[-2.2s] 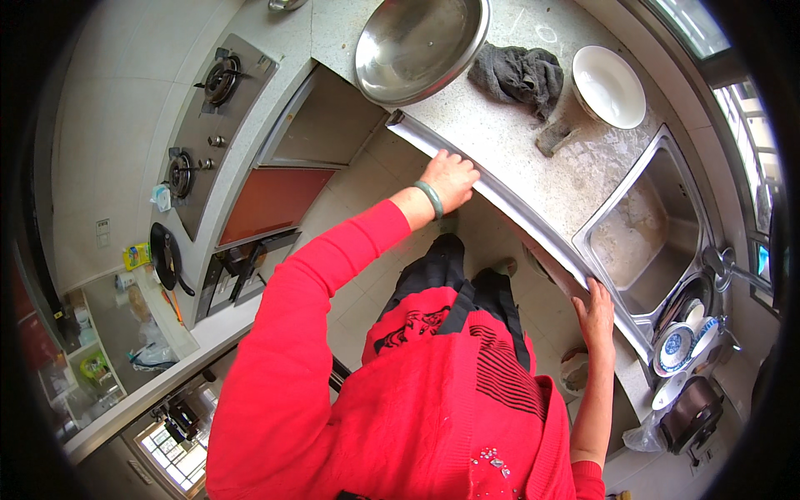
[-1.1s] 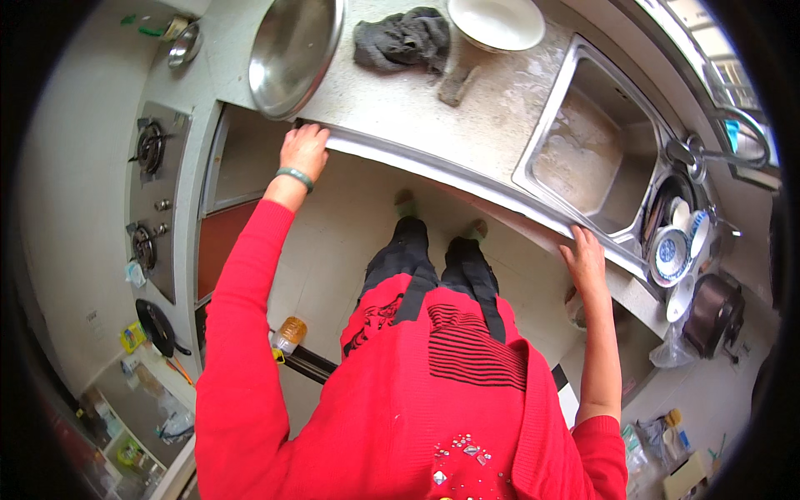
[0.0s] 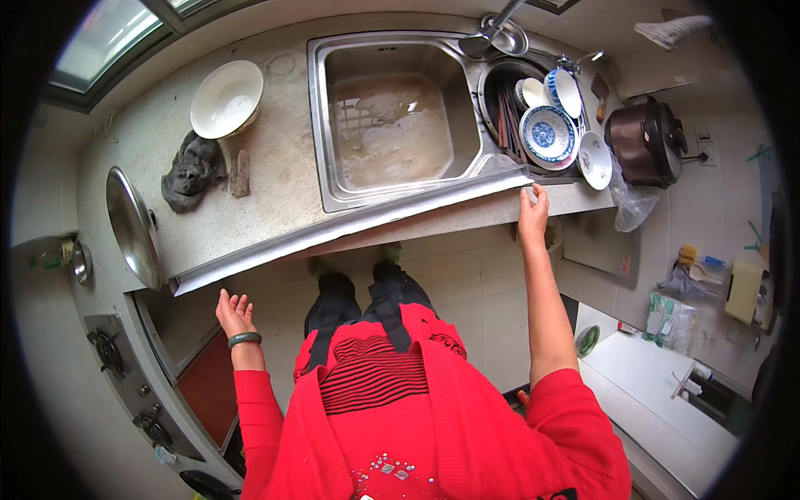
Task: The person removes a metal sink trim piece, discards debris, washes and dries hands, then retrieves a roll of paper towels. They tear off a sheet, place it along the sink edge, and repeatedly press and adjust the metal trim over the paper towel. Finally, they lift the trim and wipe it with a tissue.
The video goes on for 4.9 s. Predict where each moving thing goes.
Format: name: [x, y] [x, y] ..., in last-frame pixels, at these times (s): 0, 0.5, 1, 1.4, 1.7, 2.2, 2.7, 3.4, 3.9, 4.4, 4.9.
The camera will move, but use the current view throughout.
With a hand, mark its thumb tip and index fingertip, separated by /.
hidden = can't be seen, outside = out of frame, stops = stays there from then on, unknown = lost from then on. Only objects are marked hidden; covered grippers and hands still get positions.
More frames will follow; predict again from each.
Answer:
long metal trim with white paper lining: [350, 225] [356, 220] [358, 223] [359, 255] [352, 288] [267, 369] [210, 483] outside outside outside outside
left hand: [221, 287]/[224, 290] [219, 263]/[224, 263] [218, 274]/[218, 272] [228, 315]/[225, 312] [234, 365]/[228, 355] [207, 465]/[195, 448] outside outside outside unknown
right hand: [520, 190]/[532, 184] [524, 174]/[517, 165] [521, 175]/[514, 165] [530, 175]/[522, 168] [528, 172]/[515, 163] [437, 134]/[417, 133] [218, 169]/[249, 193] [59, 324]/[78, 322] [92, 393]/[103, 389] [170, 462]/[181, 457] [226, 472]/[235, 467]

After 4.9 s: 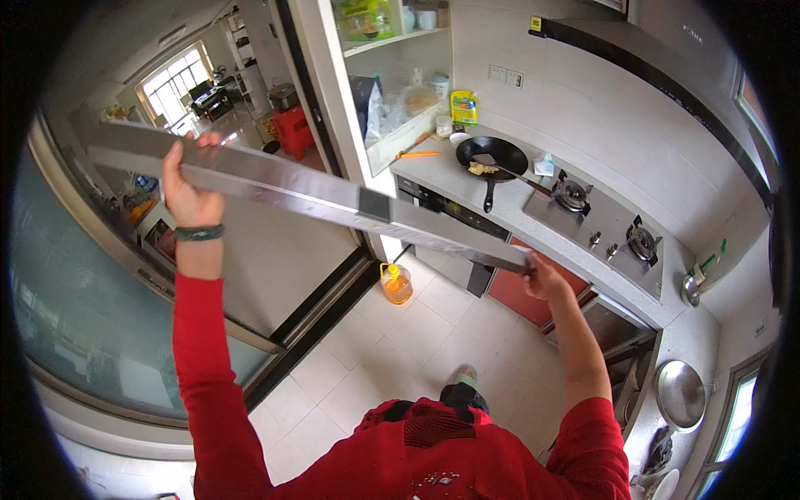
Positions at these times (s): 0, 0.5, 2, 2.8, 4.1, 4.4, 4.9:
long metal trim with white paper lining: [365, 203] [304, 256] [368, 220] [375, 220] [295, 211] [276, 210] [263, 223]
white tissue: hidden hidden [553, 169] [556, 144] [275, 200] [290, 216] [324, 220]
left hand: [177, 146]/[191, 136] [179, 187]/[191, 187] [266, 176]/[273, 178] [278, 182]/[280, 187] [248, 170]/[242, 188] [223, 182]/[223, 194] [162, 209]/[164, 223]
right hand: [533, 253]/[526, 267] [508, 223]/[502, 230] [557, 151]/[557, 153] [574, 133]/[570, 133] [283, 204]/[272, 190] [303, 217]/[290, 209] [338, 222]/[327, 220]

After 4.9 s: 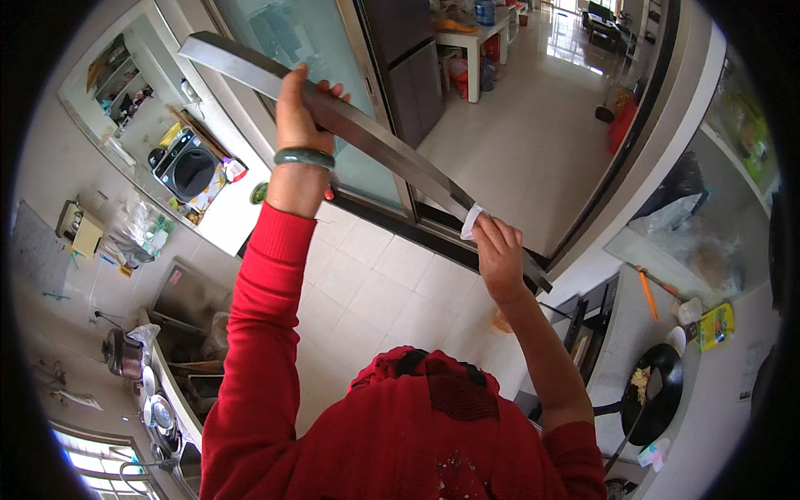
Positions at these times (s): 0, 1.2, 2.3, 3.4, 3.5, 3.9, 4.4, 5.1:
long metal trim with white paper lining: [400, 157] [400, 193] [367, 218] [355, 227] [355, 228] [358, 241] [364, 238] [365, 200]
white tissue: [472, 221] [451, 206] [576, 184] [448, 198] [410, 207] [414, 217] [426, 224] [469, 154]
left hand: [302, 67]/[310, 75] [229, 152]/[249, 154] [194, 254]/[205, 251] [207, 252]/[221, 254] [211, 252]/[224, 254] [221, 265]/[235, 266] [232, 269]/[241, 271] [228, 259]/[242, 257]
right hand: [480, 239]/[474, 225] [456, 219]/[452, 214] [581, 186]/[582, 177] [459, 202]/[457, 191] [419, 212]/[416, 202] [425, 213]/[422, 204] [431, 237]/[434, 230] [473, 162]/[480, 153]

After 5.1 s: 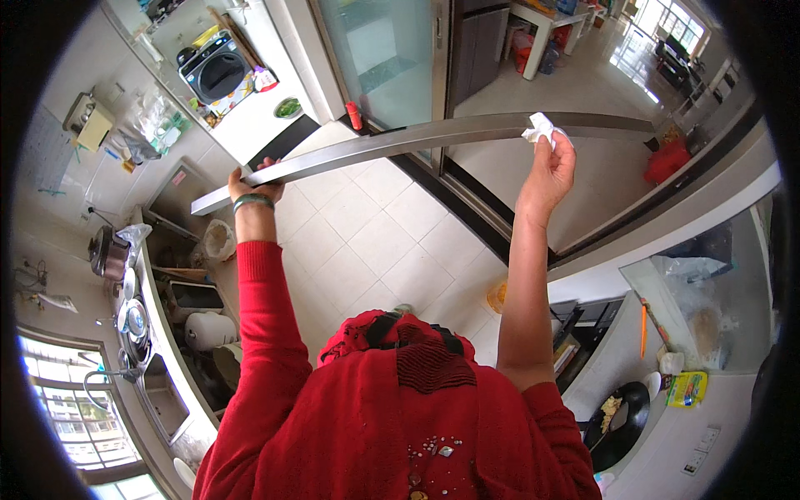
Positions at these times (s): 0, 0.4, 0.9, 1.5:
long metal trim with white paper lining: [406, 139] [393, 112] [400, 85] [385, 145]
white tissue: [541, 129] [499, 100] [397, 98] [434, 210]
left hand: [239, 168]/[255, 168] [244, 153]/[262, 146] [258, 138]/[276, 128] [263, 118]/[272, 124]
right hand: [543, 139]/[553, 132] [488, 105]/[497, 101] [396, 104]/[403, 102] [437, 218]/[434, 202]

